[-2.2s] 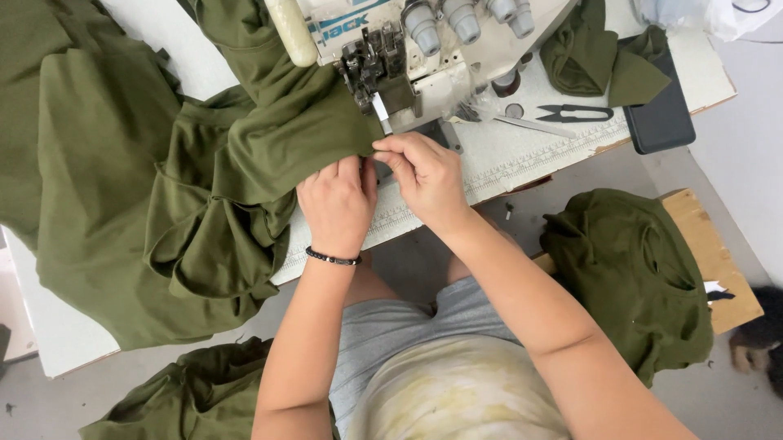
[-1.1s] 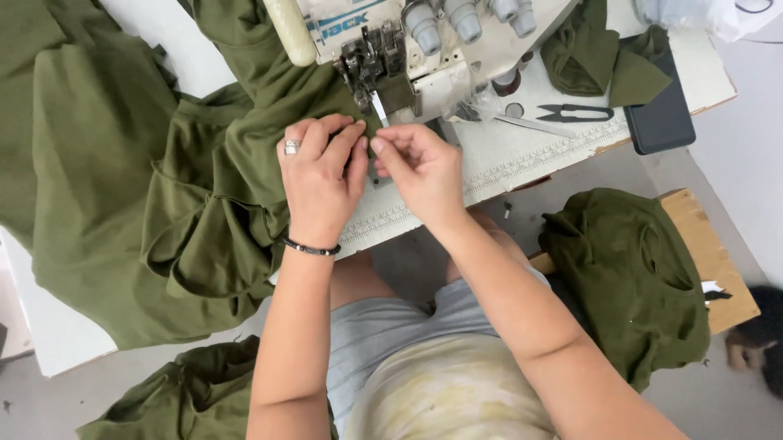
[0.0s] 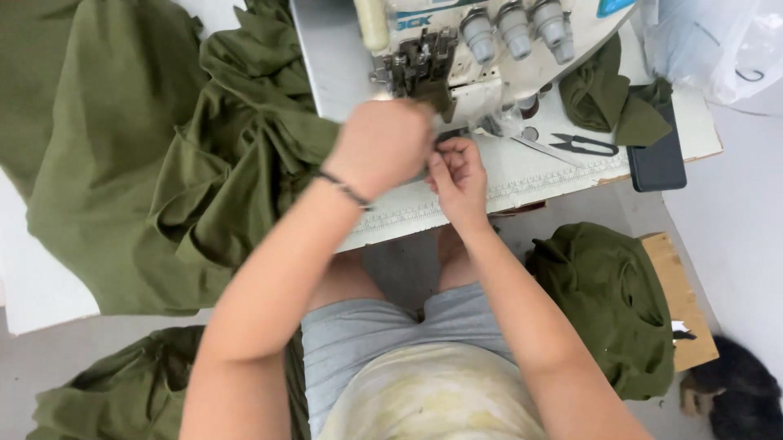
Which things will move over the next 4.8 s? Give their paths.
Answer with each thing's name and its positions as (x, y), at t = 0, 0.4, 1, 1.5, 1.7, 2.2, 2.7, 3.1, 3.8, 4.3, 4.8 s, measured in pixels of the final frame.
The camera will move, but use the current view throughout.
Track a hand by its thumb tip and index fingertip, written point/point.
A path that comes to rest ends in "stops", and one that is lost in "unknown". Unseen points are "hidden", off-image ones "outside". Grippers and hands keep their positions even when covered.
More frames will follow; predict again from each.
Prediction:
olive green shirt: (245, 153) (237, 186) (226, 227) (313, 171) (329, 163) (329, 159) (244, 195) stops
olive green fabric strip: (592, 88) (592, 88) (592, 88) (592, 88) (592, 88) (592, 88) outside (371, 167) (289, 170) (365, 205) (353, 212)
left hand: (422, 134)/(416, 138) (453, 221)/(453, 216) (326, 225)/(332, 230) (372, 58)/(348, 58) (371, 54)/(339, 42) (357, 56)/(325, 42) (335, 60)/(331, 77) (353, 176)/(362, 158) (396, 212)/(392, 203) (366, 185)/(363, 193) (369, 258)/(350, 200)
right hand: (434, 155)/(442, 149) (421, 220)/(425, 195) (404, 244)/(414, 225) (404, 214)/(411, 223) (403, 213)/(425, 225) (642, 47)/(636, 50) outside/(747, 35) (436, 144)/(435, 158) (401, 171)/(391, 167) (377, 236)/(430, 207) (406, 227)/(421, 228)

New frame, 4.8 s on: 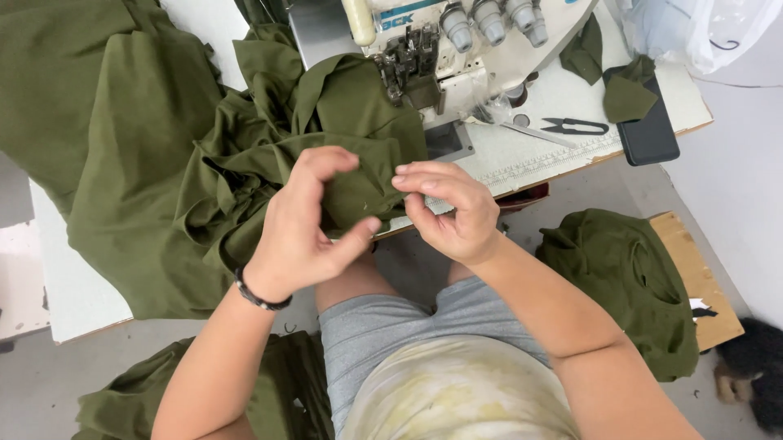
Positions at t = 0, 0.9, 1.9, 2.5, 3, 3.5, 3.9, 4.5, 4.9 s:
olive green shirt: (263, 147) (263, 147) (328, 167) (293, 124) (290, 132) (315, 134) (322, 133) (314, 127) (296, 125)
olive green fabric strip: (355, 177) (349, 199) (387, 158) (371, 201) (371, 218) (385, 211) (386, 206) (391, 206) (392, 220)
left hand: (373, 219)/(351, 163) (340, 197)/(358, 197) (391, 149)/(397, 129) (387, 166)/(384, 164) (376, 196)/(373, 187) (401, 178)/(394, 179) (390, 205)/(390, 208) (389, 205)/(394, 210) (394, 206)/(377, 206)
right hand: (405, 190)/(417, 185) (391, 199)/(392, 166) (397, 168)/(407, 173) (399, 166)/(400, 154) (407, 175)/(417, 153) (411, 185)/(430, 177) (411, 191)/(423, 205) (407, 209)/(426, 216) (408, 214)/(431, 217)

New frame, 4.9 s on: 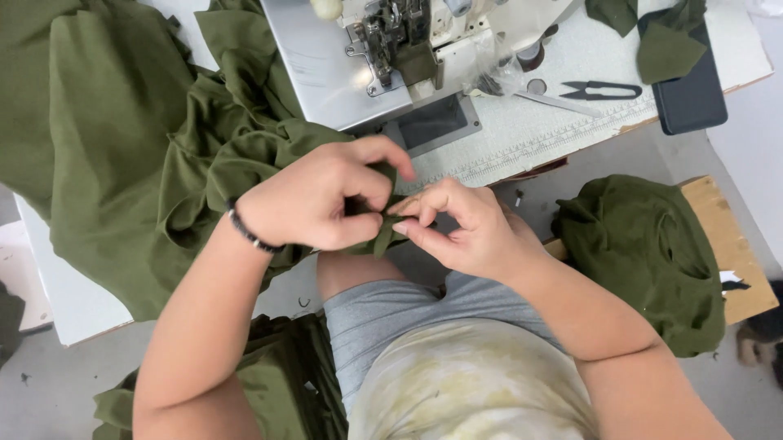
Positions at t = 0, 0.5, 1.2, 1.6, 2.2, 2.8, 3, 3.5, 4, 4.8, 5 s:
olive green shirt: (239, 153) (234, 154) (216, 152) (218, 148) (224, 143) (219, 150) (231, 147) (303, 143) (307, 151) (285, 147) (287, 144)
olive green fabric strip: (382, 230) (387, 226) (369, 231) (366, 222) (368, 198) (361, 165) (356, 117) (361, 101) (357, 109) (369, 149) (372, 152)
left hand: (382, 216)/(363, 217) (369, 234)/(353, 231) (356, 232)/(343, 230) (347, 213)/(330, 209) (351, 195)/(324, 197) (345, 158)/(327, 163) (335, 97)/(330, 96) (331, 32)/(323, 18) (319, 43)/(288, 49) (363, 186)/(347, 191) (386, 197)/(394, 199)
right hand: (401, 220)/(427, 224) (415, 218)/(395, 224) (415, 226)/(382, 228) (409, 225)/(380, 222) (409, 198)/(381, 196) (406, 177)/(381, 165) (396, 140)/(375, 123) (388, 100)/(420, 64) (390, 96)/(425, 60) (397, 148)/(396, 131) (405, 127)/(388, 131)

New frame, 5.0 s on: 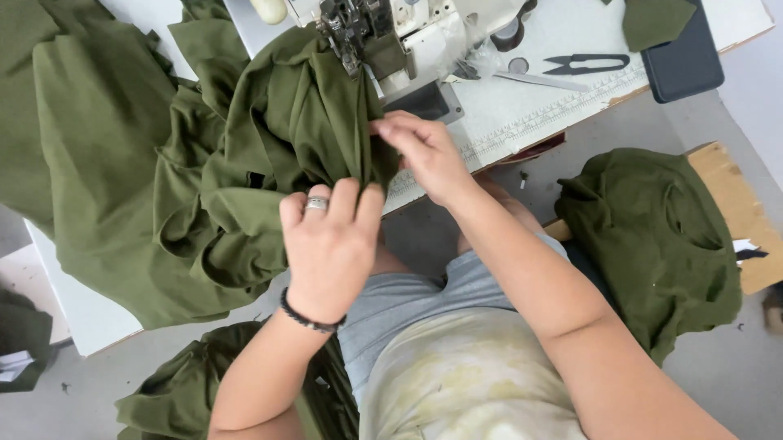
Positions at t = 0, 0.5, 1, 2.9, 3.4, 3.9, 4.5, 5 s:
olive green shirt: (263, 153) (265, 163) (264, 163) (277, 158) (285, 152) (252, 170) (223, 185) (194, 217)
olive green fabric strip: (349, 153) (364, 168) (369, 175) (374, 143) (383, 137) (381, 142) (324, 247) (212, 208)
left hand: (363, 197)/(372, 198) (380, 226)/(390, 222) (390, 241)/(393, 251) unknown
right hand: (381, 126)/(366, 130) (374, 131)/(375, 138) (390, 140)/(392, 153) (383, 149)/(380, 134) (399, 144)/(391, 138) (401, 151)/(387, 152) (349, 246)/(345, 229) (277, 283)/(251, 207)

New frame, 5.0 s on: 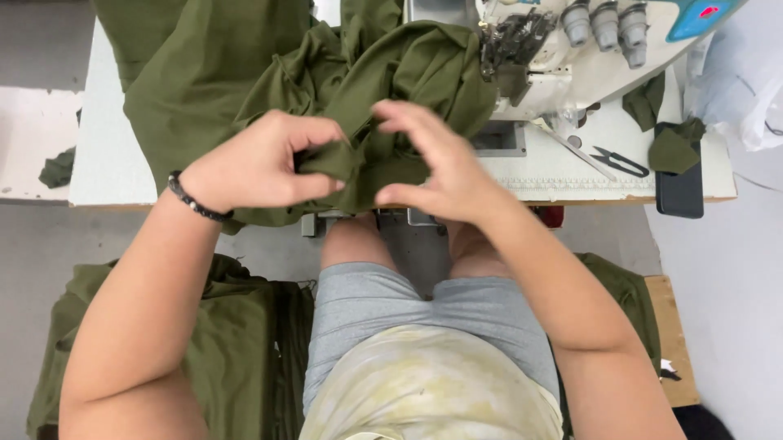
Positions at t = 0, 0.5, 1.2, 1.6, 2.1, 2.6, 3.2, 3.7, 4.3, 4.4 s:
olive green shirt: (349, 104) (327, 91) (339, 113) (334, 117) (346, 108) (321, 122) (317, 127) (309, 132) (288, 151) (309, 153)
olive green fabric strip: (367, 104) (371, 107) (374, 110) (375, 109) (364, 105) (351, 145) (352, 150) (346, 153) (305, 162) (346, 185)
left hand: (337, 183)/(334, 175) (368, 136)/(387, 130) (275, 114)/(296, 109) (276, 131)/(274, 119) (317, 216)/(330, 214) (322, 226)/(313, 235) (330, 237)/(324, 242) (321, 233)/(320, 254) (90, 368)/(108, 346) (195, 386)/(199, 372)

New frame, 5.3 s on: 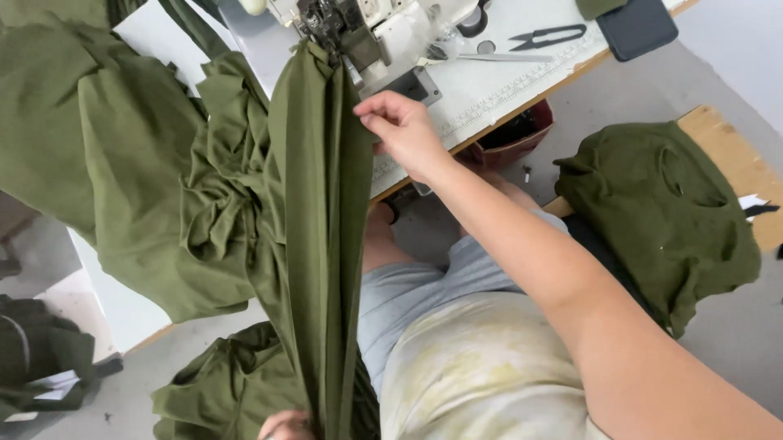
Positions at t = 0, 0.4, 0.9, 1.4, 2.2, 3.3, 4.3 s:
olive green shirt: (269, 202) (282, 185) (278, 188) (279, 194) (276, 177) (282, 157) (269, 164)
olive green fabric strip: (349, 220) (369, 211) (374, 207) (368, 216) (369, 203) (366, 166) (356, 158)
left hand: (303, 422)/(294, 426) (387, 405)/(378, 420) (408, 383)/(410, 381) (387, 401)/(386, 424) (406, 365)/(408, 365) (414, 284)/(415, 279) (362, 225)/(361, 224)
right hand: (363, 115)/(358, 113) (352, 102)/(395, 127) (379, 174)/(382, 188) (366, 171)/(371, 177) (354, 115)/(394, 138) (365, 133)/(374, 151) (385, 88)/(376, 92)

